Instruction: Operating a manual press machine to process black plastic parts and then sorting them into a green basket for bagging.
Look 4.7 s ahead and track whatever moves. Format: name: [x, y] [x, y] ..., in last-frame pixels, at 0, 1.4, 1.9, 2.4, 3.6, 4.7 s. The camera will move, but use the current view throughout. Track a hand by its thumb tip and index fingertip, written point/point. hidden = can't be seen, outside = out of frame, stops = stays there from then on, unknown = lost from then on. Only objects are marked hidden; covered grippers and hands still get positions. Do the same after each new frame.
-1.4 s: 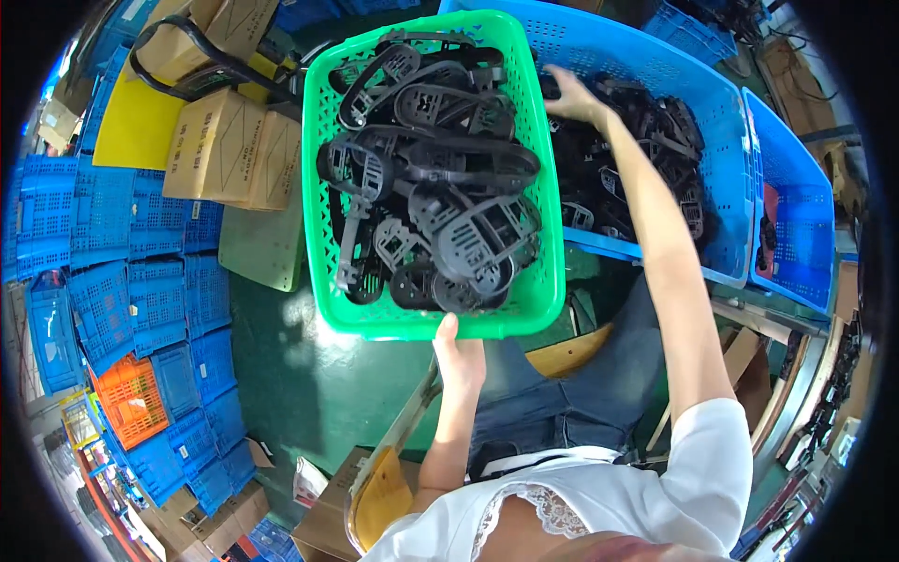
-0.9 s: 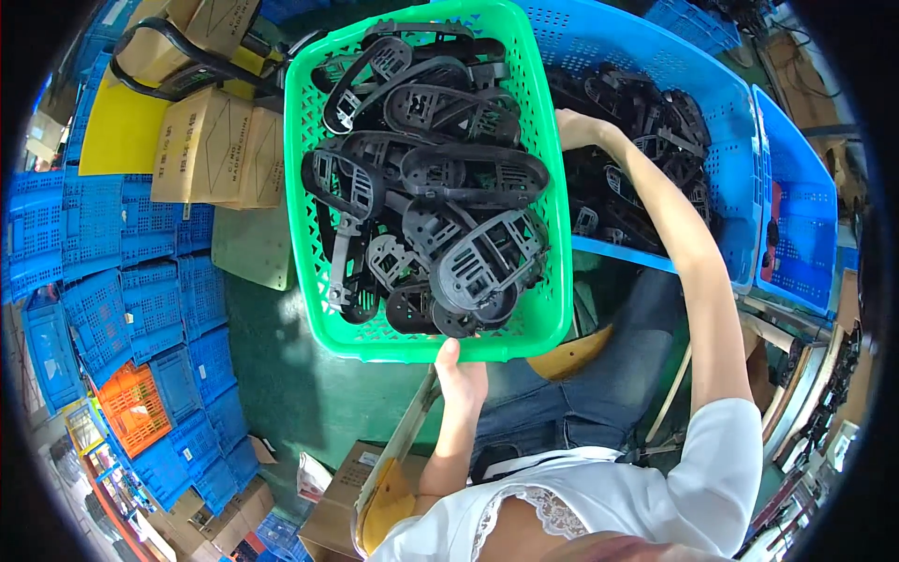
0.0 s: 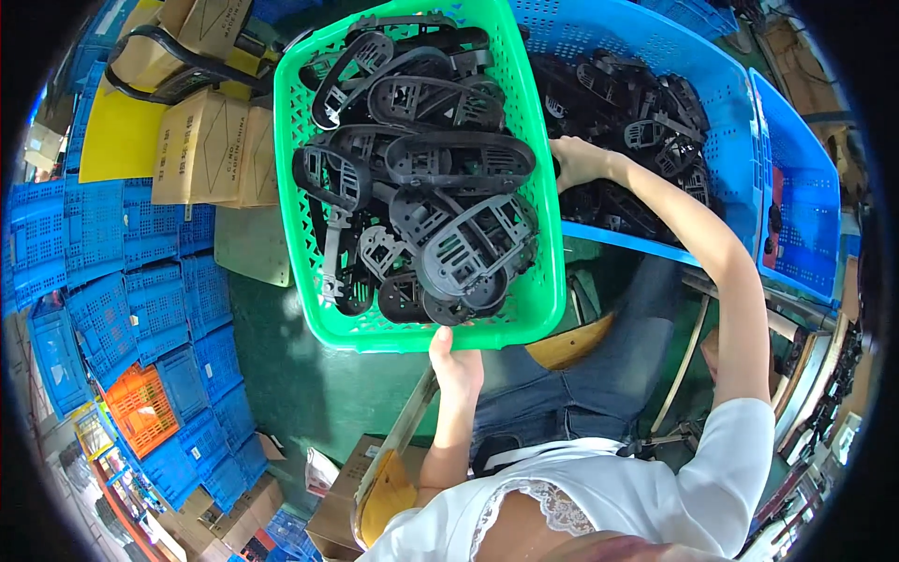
green plastic basket: [419, 176] [414, 183] [409, 187] [407, 189] [415, 173] [400, 171]
handful of black plastic parts: [559, 169] [377, 100] [396, 102] [393, 110] [413, 99] hidden
left hand: [439, 326]/[439, 307] [456, 309]/[452, 280] [464, 304]/[442, 271] [460, 304]/[437, 268] [462, 286]/[443, 256] [512, 303]/[449, 269]
right hand: [548, 202]/[536, 141] [420, 113]/[378, 54] [450, 74]/[423, 41] [260, 127]/[239, 110] [675, 207]/[664, 195] [620, 233]/[628, 226]

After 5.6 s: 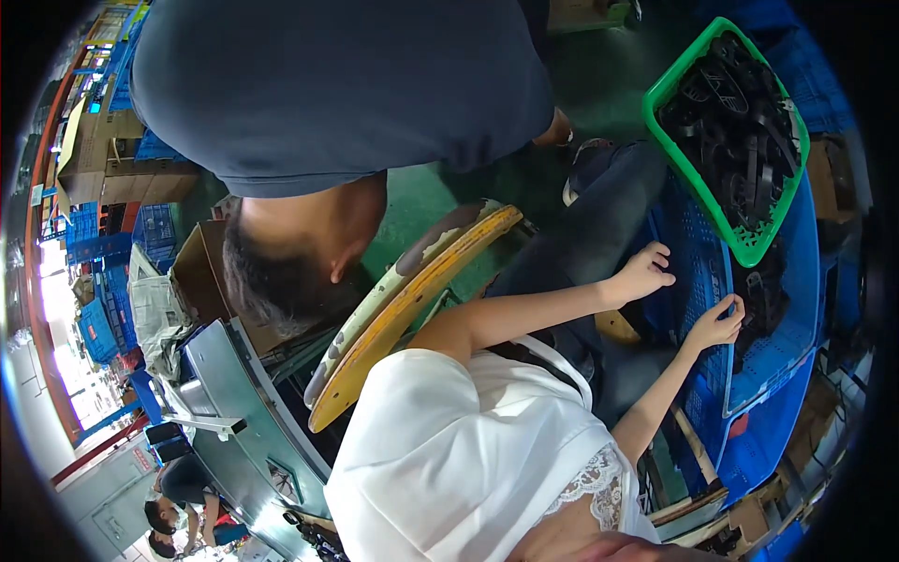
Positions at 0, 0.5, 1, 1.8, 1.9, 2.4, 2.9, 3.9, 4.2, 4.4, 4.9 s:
green plastic basket: [728, 138] [728, 138] [728, 138] [728, 138] [728, 138] [728, 138] [728, 138] [720, 114] [716, 124] [730, 130] [764, 317]
handful of black plastic parts: hidden hidden hidden hidden hidden hidden hidden [752, 105] [746, 116] [765, 125] [819, 325]
left hand: [672, 281]/[668, 254] [673, 289]/[670, 260] [672, 289]/[669, 262] [671, 258]/[663, 232] [673, 256]/[667, 230] [695, 225]/[667, 190] [691, 181]/[664, 162] [670, 46]/[659, 40] [679, 66]/[667, 68] [692, 65]/[687, 61] [804, 182]/[775, 207]
right hand: [729, 294]/[735, 298] [730, 294]/[735, 296] [729, 294]/[733, 297] [730, 300]/[735, 300] [728, 298]/[734, 296] [725, 292]/[731, 290] [724, 294]/[727, 293] [783, 179]/[767, 183] [772, 177]/[757, 190] [782, 194]/[768, 205] [805, 394]/[798, 379]

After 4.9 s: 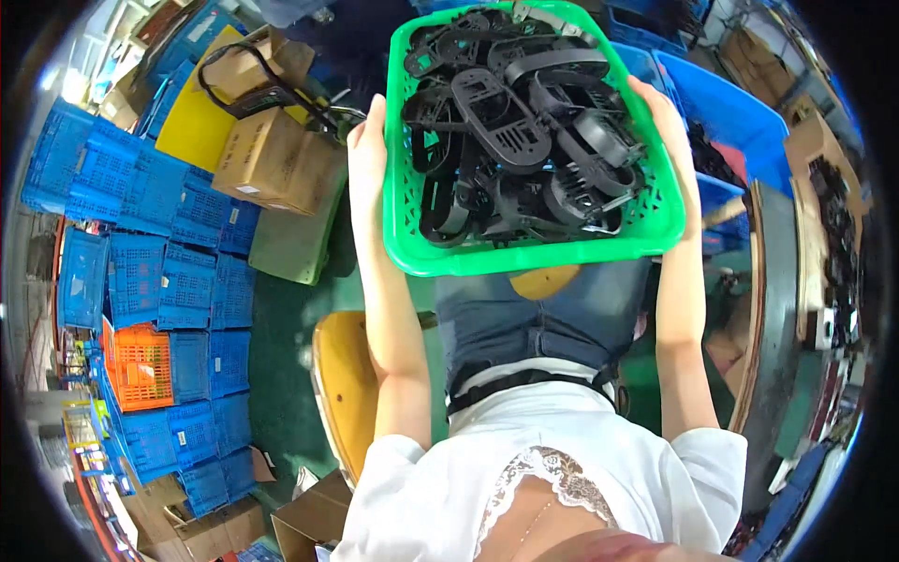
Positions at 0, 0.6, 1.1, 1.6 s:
green plastic basket: [523, 140] [680, 219] [741, 270] [726, 351]
handful of black plastic parts: [534, 70] [725, 170] [768, 266] [756, 405]
left hand: [385, 97]/[404, 129] [589, 120]/[570, 144] [681, 149]/[679, 151] [740, 225]/[739, 226]
right hand: [630, 80]/[620, 90] [777, 243]/[766, 235] [770, 346]/[761, 334] [713, 483]/[700, 477]

